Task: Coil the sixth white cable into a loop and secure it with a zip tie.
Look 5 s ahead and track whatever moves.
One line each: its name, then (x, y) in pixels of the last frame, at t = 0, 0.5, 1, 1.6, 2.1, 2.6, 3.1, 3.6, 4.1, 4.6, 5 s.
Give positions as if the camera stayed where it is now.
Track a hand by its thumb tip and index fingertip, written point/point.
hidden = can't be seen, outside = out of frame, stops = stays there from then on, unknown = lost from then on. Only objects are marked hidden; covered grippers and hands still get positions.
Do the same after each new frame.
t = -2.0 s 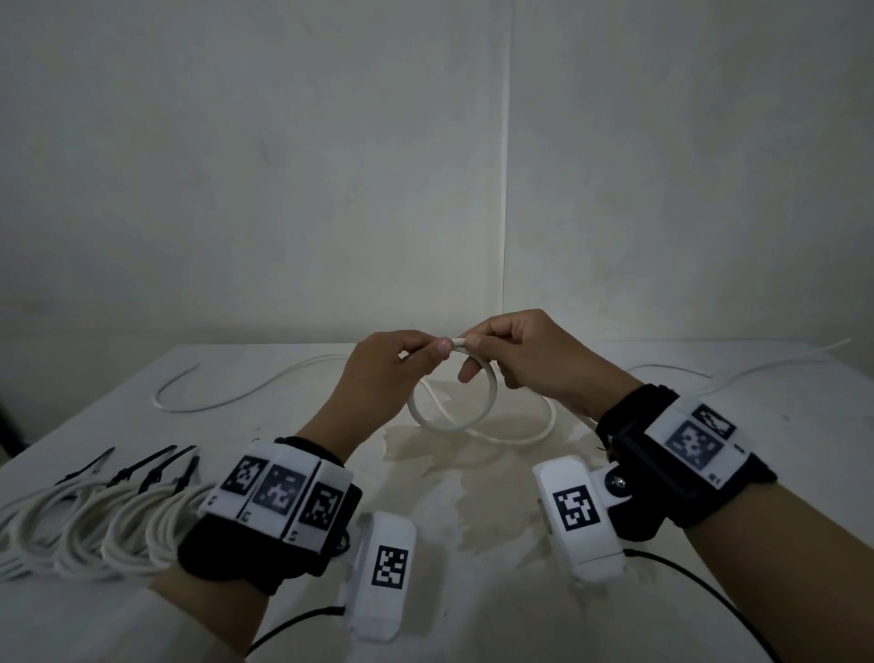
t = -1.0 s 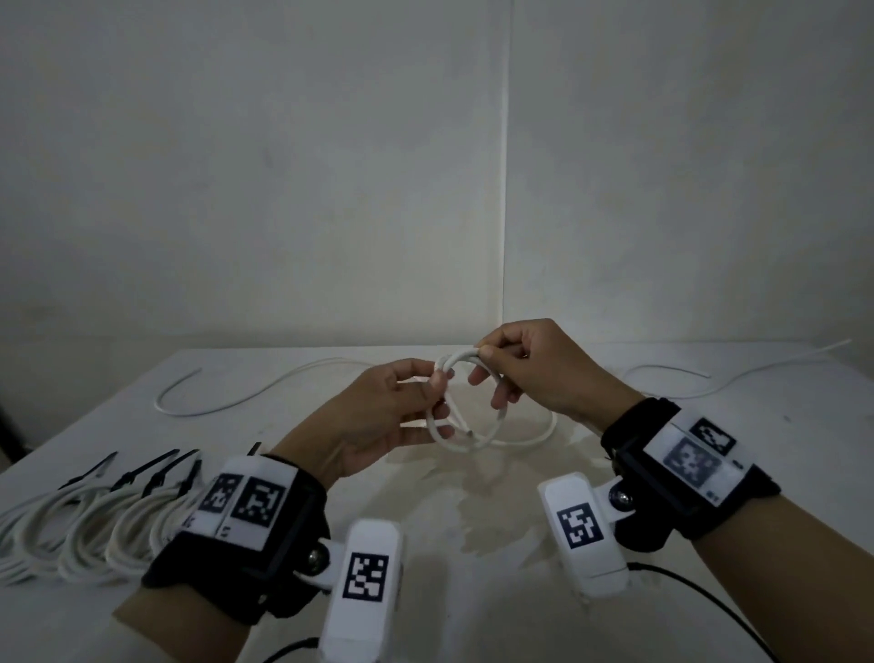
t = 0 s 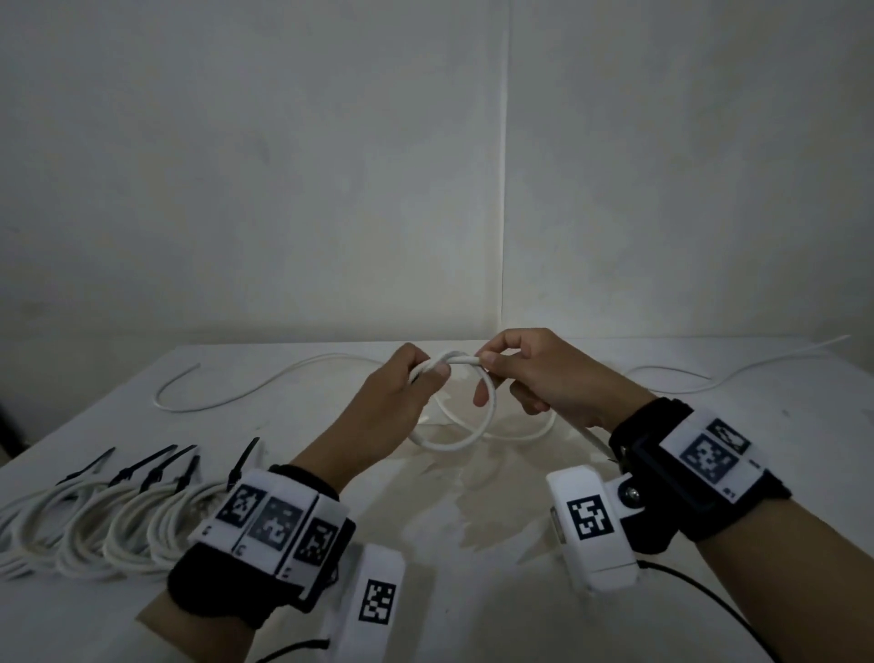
white cable: (453, 447) (469, 446) (457, 432) (452, 422) (374, 352) (380, 359) (408, 380) (463, 421) (454, 433) (459, 430) (425, 361)
left hand: (441, 359)/(434, 384) (428, 360)/(452, 411) (426, 348)/(437, 388) (432, 338)/(424, 382) (308, 311)/(304, 339) (349, 325)/(346, 359) (406, 346)/(418, 386) (426, 339)/(433, 390) (417, 337)/(424, 377) (422, 335)/(417, 370) (346, 318)/(348, 347)
right hand: (481, 352)/(478, 366) (486, 344)/(488, 353) (483, 345)/(482, 353) (475, 335)/(476, 349) (536, 347)/(524, 338) (433, 412)/(420, 412) (410, 368)/(411, 365) (438, 346)/(443, 359) (464, 327)/(460, 370) (469, 326)/(459, 361) (500, 356)/(498, 361)

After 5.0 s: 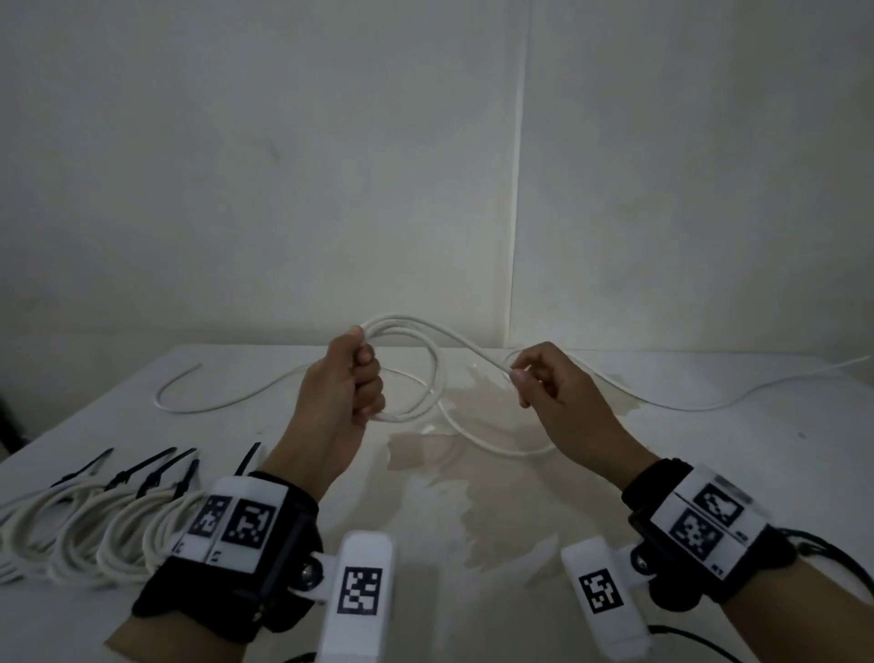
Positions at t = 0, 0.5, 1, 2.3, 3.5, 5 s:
white cable: (436, 372) (380, 344) (424, 345) (471, 460) (492, 440) (491, 440)
left hand: (356, 325)/(358, 356) (318, 309)/(326, 336) (405, 352)/(432, 381) (428, 348)/(441, 390) (429, 337)/(411, 384) (458, 321)/(449, 376)
right hand: (512, 369)/(511, 374) (446, 433)/(444, 440) (411, 400)/(412, 386) (459, 390)/(464, 379) (509, 348)/(500, 353) (525, 333)/(499, 353)

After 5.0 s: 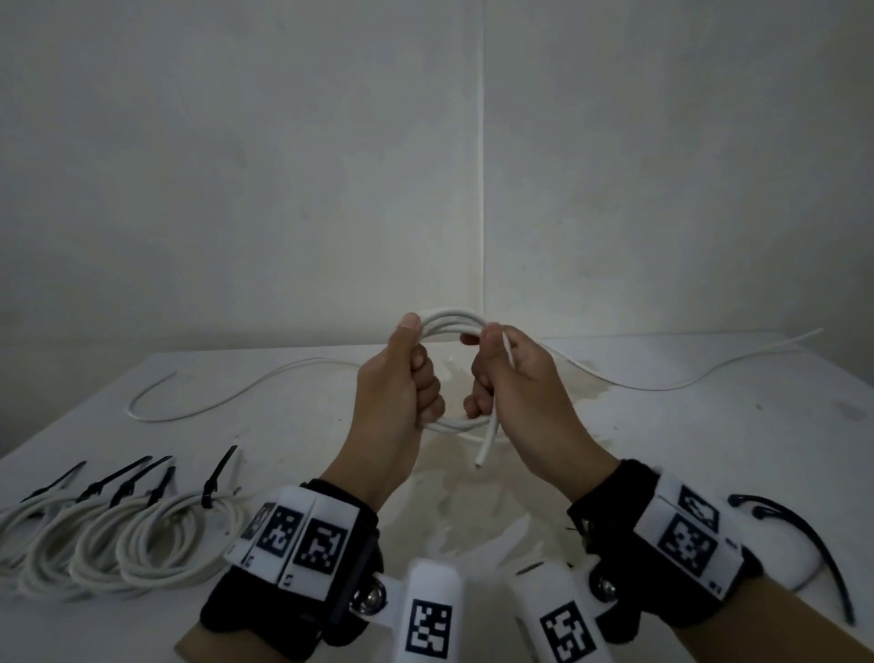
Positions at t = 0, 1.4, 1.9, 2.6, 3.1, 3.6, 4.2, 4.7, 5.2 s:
white cable: (453, 427) (467, 474) (468, 482) (483, 497) (522, 496) (588, 511) (600, 514) (539, 487) (452, 470)
black zip tie: hidden hidden hidden hidden hidden (833, 557) (792, 538) (660, 472) (464, 410)
left hand: (418, 314)/(410, 366) (421, 351)/(424, 397) (439, 357)/(441, 410) (470, 375)/(457, 425) (495, 385)/(504, 425) (546, 401)/(547, 437) (557, 406)/(560, 438) (493, 394)/(496, 424) (423, 388)/(426, 423)
right hand: (482, 321)/(458, 342) (459, 338)/(455, 382) (455, 356)/(460, 393) (484, 378)/(465, 392) (543, 390)/(519, 392) (705, 449)/(696, 441) (783, 535)/(781, 517) (615, 426)/(604, 426) (471, 422)/(479, 396)

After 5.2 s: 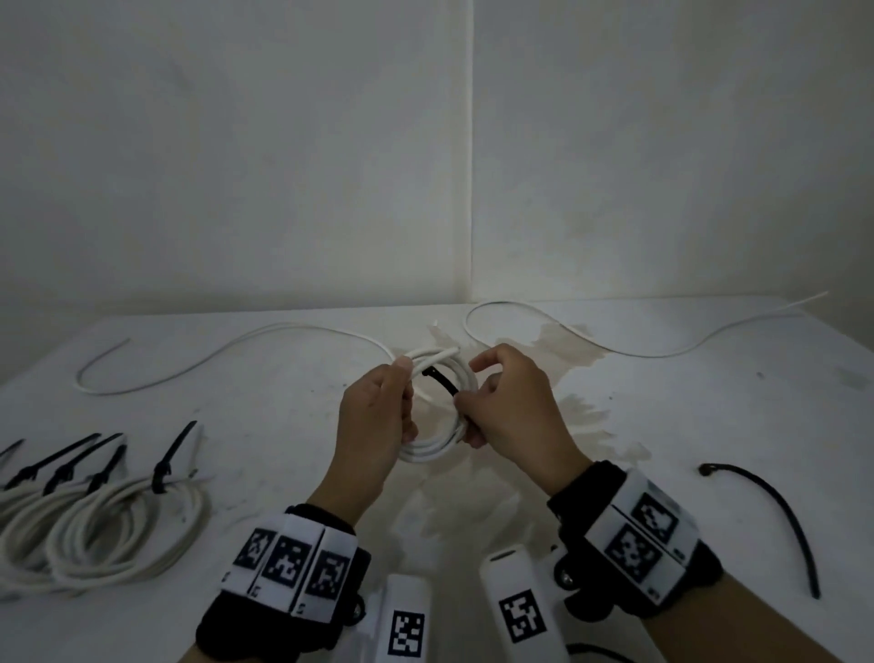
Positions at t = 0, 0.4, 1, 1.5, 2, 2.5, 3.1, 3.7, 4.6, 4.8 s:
white cable: (434, 450) (428, 449) (413, 430) (401, 437) (430, 440) (434, 442) (440, 439) (458, 453) (475, 466) (479, 478)
black zip tie: (448, 385) (449, 405) (406, 349) (394, 355) (415, 345) (418, 347) (410, 330) (451, 374) (482, 322) (490, 324)
left hand: (401, 358)/(404, 398) (409, 364)/(425, 390) (383, 340)/(403, 351) (378, 342)/(396, 352) (402, 335)/(427, 353) (411, 335)/(432, 364) (417, 340)/(437, 367) (451, 358)/(468, 365) (475, 361)/(477, 382) (479, 370)/(486, 389)
right hand: (457, 396)/(465, 367) (426, 374)/(456, 356) (411, 375)/(422, 346) (404, 399)/(392, 386) (424, 360)/(434, 384) (425, 359)/(433, 382) (429, 353)/(432, 371) (452, 338)/(445, 354) (461, 329)/(470, 332) (469, 322)/(477, 327)

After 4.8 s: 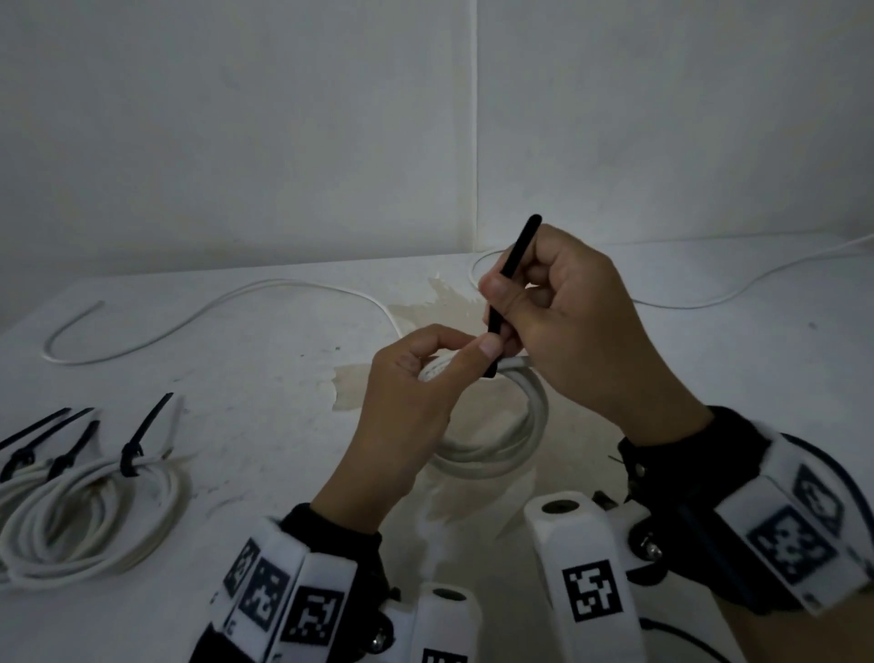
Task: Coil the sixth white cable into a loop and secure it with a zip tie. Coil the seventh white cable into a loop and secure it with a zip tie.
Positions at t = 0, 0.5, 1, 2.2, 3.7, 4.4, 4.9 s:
white cable: (492, 461) (446, 430) (442, 433) (188, 553) (174, 534) stops
black zip tie: (508, 273) (435, 268) (432, 263) (189, 407) hidden hidden hidden
white cable: (474, 272) (474, 272) (474, 272) (474, 272) (350, 299) (372, 235) (402, 207)
left hand: (491, 333)/(499, 357) (438, 291)/(439, 323) (387, 350)/(420, 333) (127, 450)/(146, 453) (222, 306)/(220, 295) (317, 258)/(315, 267) (249, 234)/(252, 248)
right hand: (477, 273)/(488, 279) (457, 289)/(428, 333) (457, 284)/(446, 330) (181, 459)/(212, 389) (364, 333)/(375, 309) (419, 210)/(431, 239) (545, 172)/(546, 197)

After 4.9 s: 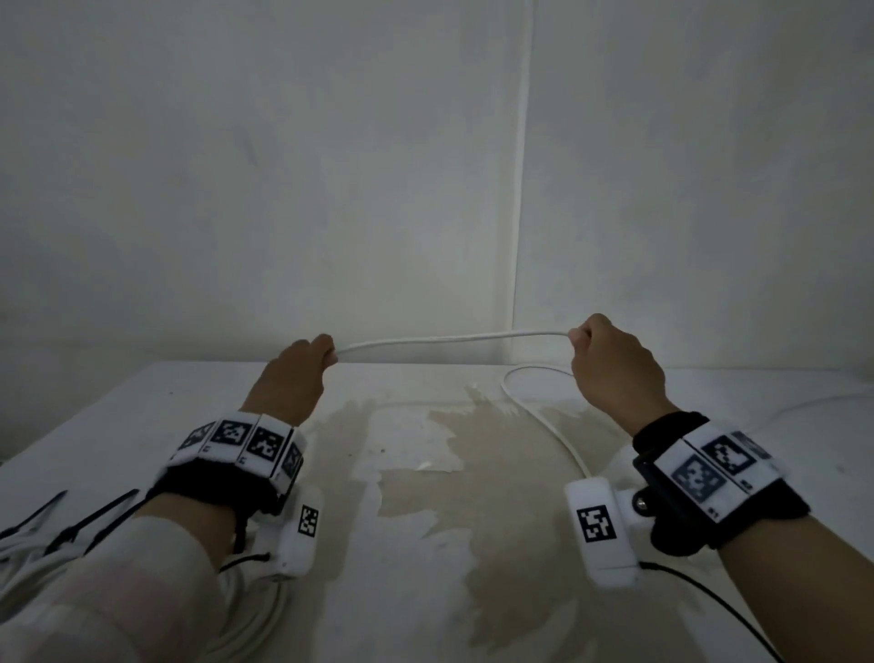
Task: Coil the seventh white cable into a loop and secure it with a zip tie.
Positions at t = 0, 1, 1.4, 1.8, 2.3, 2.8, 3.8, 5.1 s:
white cable: (457, 338) (446, 275) (438, 298) (404, 400) (409, 400) (429, 489) (443, 466) (446, 481)
left hand: (327, 349)/(325, 359) (308, 328)/(311, 354) (291, 286)/(319, 309) (340, 309)/(362, 298) (389, 362)/(411, 388) (405, 375)/(422, 405) (379, 403)/(399, 399) (409, 393)/(407, 424)
right hand: (579, 322)/(580, 338) (577, 236)/(574, 251) (538, 334)/(516, 320) (462, 404)/(447, 402) (413, 352)/(418, 366) (435, 366)/(426, 401) (465, 365)/(464, 394) (476, 369)/(477, 395)

